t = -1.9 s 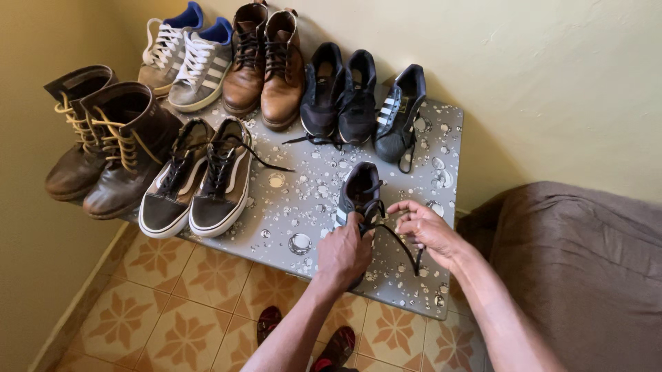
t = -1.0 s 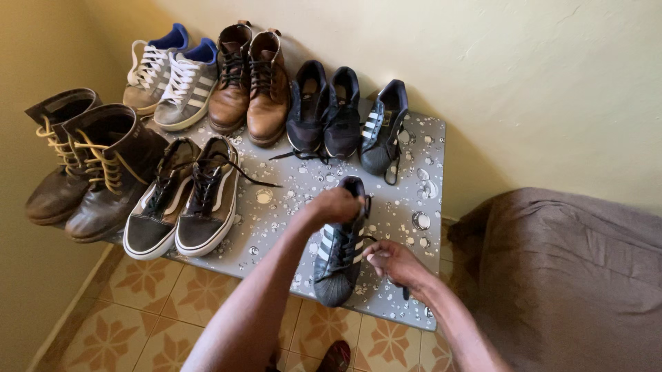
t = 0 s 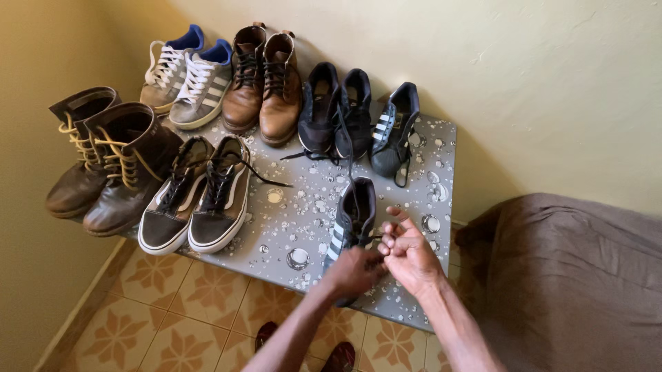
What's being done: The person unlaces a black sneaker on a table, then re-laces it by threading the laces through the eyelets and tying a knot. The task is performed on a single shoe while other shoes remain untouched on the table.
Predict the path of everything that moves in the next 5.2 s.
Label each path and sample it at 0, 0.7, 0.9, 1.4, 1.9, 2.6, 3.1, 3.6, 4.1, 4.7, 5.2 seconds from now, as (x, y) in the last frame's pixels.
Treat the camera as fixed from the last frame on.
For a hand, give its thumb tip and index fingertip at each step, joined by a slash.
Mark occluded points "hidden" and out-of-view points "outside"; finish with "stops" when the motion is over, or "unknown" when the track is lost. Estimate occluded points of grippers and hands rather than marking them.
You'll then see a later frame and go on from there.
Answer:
black shoelace: (364, 238) (364, 242) (373, 239) (363, 238) (364, 235) (361, 228) (345, 224) (309, 197) (308, 221) (319, 224) (349, 236)
left hand: (380, 267)/(377, 268) (375, 267)/(374, 266) (354, 238)/(352, 230) (354, 229)/(359, 225) (361, 233)/(363, 229) (358, 225)/(356, 224) (327, 213)/(331, 215) (199, 131)/(196, 123) (258, 175)/(267, 175) (350, 233)/(352, 225) (354, 231)/(360, 226)
right hand: (392, 252)/(388, 211) (382, 245)/(372, 244) (382, 238)/(378, 232) (382, 243)/(383, 246) (376, 238)/(373, 239) (365, 225)/(374, 240) (362, 226)/(369, 242) (367, 228)/(373, 245) (365, 225)/(374, 226) (368, 237)/(370, 240) (374, 233)/(364, 239)

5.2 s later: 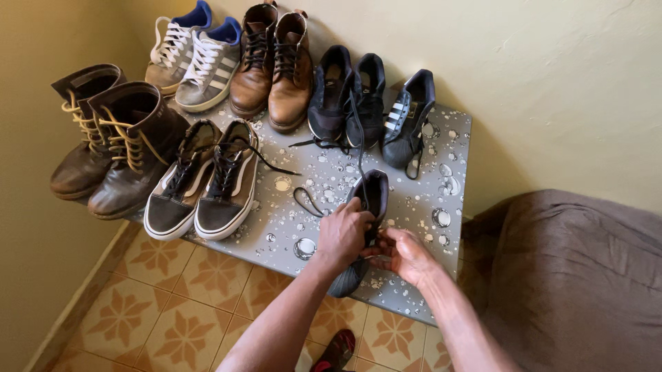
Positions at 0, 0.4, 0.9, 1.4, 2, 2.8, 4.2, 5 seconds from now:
black shoelace: (360, 229) (367, 227) (367, 226) (366, 228) (369, 227) (368, 219) (342, 191) (370, 219)
left hand: (366, 226)/(371, 220) (365, 225)/(371, 220) (371, 227)/(368, 224) (366, 226)/(370, 219) (370, 231)/(370, 219) (363, 224)/(364, 217) (305, 144)/(321, 152) (337, 144)/(339, 121)
right hand: (385, 228)/(375, 233) (380, 234)/(384, 230) (380, 237)/(384, 231) (382, 230)/(379, 237) (383, 233)/(383, 221) (386, 223)/(379, 212) (358, 206)/(360, 207) (513, 175)/(503, 183)

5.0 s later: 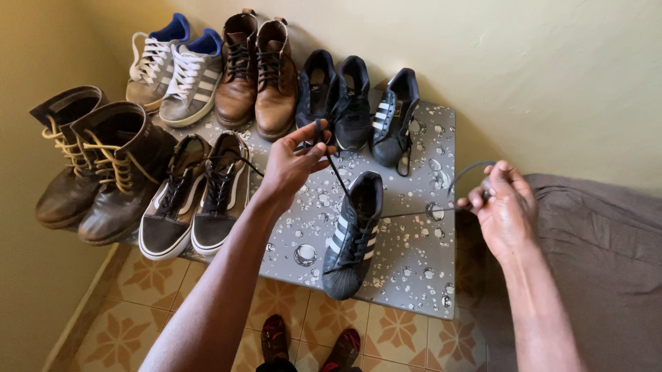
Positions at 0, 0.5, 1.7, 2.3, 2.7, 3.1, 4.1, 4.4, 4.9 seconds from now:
black shoelace: (362, 217) (363, 222) (338, 207) (366, 211) (364, 220) (359, 224) (351, 236) (365, 230) (365, 227)
left hand: (324, 146)/(324, 123) (325, 163)/(320, 136) (327, 120)/(333, 103) (342, 117)/(339, 102) (347, 228)/(344, 220) (313, 225)/(322, 225) (341, 199)/(347, 195) (341, 220)/(338, 208) (341, 227)/(341, 216)
right hand: (496, 163)/(487, 172) (488, 184)/(474, 199) (344, 222)/(341, 206) (377, 183)/(376, 183) (378, 210)/(377, 217) (378, 224)/(377, 230) (366, 257)/(351, 245) (394, 225)/(379, 206) (393, 212)/(380, 194)

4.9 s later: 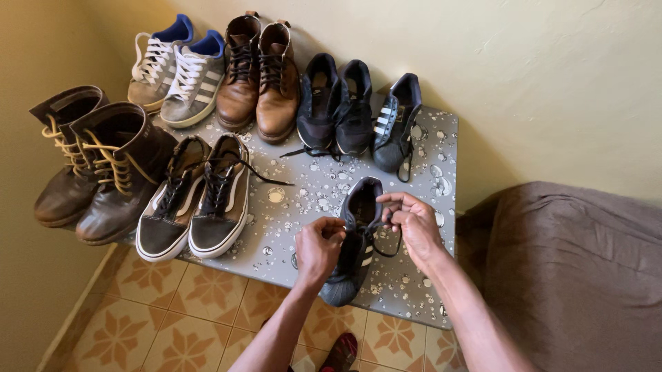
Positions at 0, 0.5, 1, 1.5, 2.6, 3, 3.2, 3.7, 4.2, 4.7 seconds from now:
black shoelace: (364, 235) (360, 232) (350, 223) (349, 225) (404, 208) (402, 210) (403, 209) (405, 214) (378, 231) (363, 236)
left hand: (340, 233)/(340, 223) (335, 225)/(334, 217) (345, 217)/(328, 208) (346, 221)/(333, 214) (348, 216)/(341, 208) (347, 217)/(340, 207) (348, 218)/(340, 207) (359, 214)/(355, 202) (368, 163)/(366, 184) (372, 167)/(373, 148)
right hand: (393, 220)/(379, 201) (376, 209)/(360, 209) (359, 225)/(352, 219) (355, 223)/(353, 220) (499, 176)/(498, 175) (495, 178)/(493, 174) (498, 183)/(495, 178) (504, 180)/(497, 179) (443, 208)/(440, 205) (383, 258)/(378, 245)

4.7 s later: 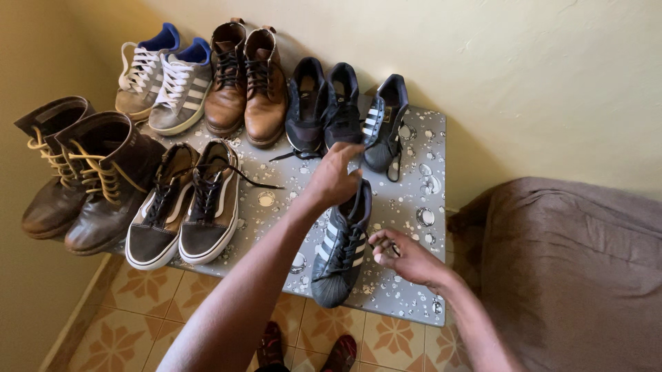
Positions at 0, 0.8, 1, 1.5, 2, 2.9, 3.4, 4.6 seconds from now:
black shoelace: (356, 238) (382, 262) (383, 258) (377, 269) (366, 252) (361, 237) (360, 230) (324, 196)
left hand: (361, 169)/(362, 150) (359, 239)/(360, 224) (361, 238)/(358, 226) (359, 248)/(358, 243) (359, 244)/(356, 226) (357, 226)/(358, 220) (357, 226)/(361, 222) (267, 94)/(270, 87)
right hand: (376, 259)/(372, 246) (403, 238)/(414, 219) (396, 246)/(404, 225) (395, 231)/(392, 224) (375, 239)/(374, 230) (372, 229)/(375, 234) (365, 227)/(374, 234) (366, 224)/(373, 234)

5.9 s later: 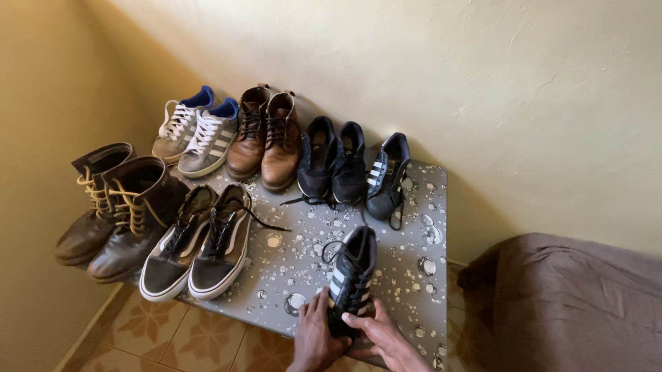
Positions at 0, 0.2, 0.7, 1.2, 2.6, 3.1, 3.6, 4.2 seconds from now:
black sneaker with white stripes: (352, 279) (382, 289) (402, 302) (380, 309) (388, 228) stops
black sneaker with white stripes: (386, 177) (386, 177) (386, 177) (333, 206) (335, 317) (348, 302) (362, 310) (362, 283)
black shoelace: (396, 211) (396, 211) (396, 211) hidden hidden (365, 346) (382, 345) (392, 305)
left hand: (347, 344)/(322, 288) (367, 351)/(346, 295) (371, 325)/(375, 306) (366, 252)/(364, 224) (345, 361)/(354, 330) outside/(362, 349) outside/(345, 316) (366, 354)/(344, 295)
right hand: (347, 318)/(368, 301) (361, 325)/(388, 308) (369, 354)/(408, 311) (368, 355)/(409, 310) (361, 345)/(368, 322) (360, 342)/(370, 315) (375, 340)/(378, 328) (393, 305)/(389, 293)

